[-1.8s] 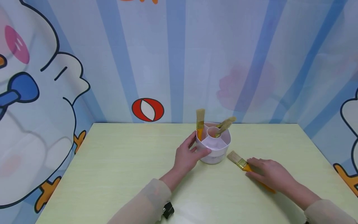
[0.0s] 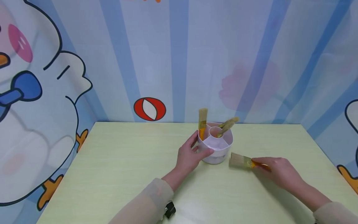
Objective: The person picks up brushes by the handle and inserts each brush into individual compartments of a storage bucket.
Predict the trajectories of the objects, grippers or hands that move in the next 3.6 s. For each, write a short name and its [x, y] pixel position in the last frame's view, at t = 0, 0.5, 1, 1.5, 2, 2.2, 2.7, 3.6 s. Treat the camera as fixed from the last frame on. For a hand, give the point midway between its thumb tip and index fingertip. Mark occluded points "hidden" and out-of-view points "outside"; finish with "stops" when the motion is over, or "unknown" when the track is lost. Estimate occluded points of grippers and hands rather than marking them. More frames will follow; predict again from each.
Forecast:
yellow-handled paintbrush: [255, 164] [255, 153] [246, 139] [243, 131] [236, 127] [236, 125] [240, 118] [237, 122]
right hand: [248, 161] [248, 151] [241, 137] [237, 130] [230, 125] [230, 123] [235, 115] [232, 122]

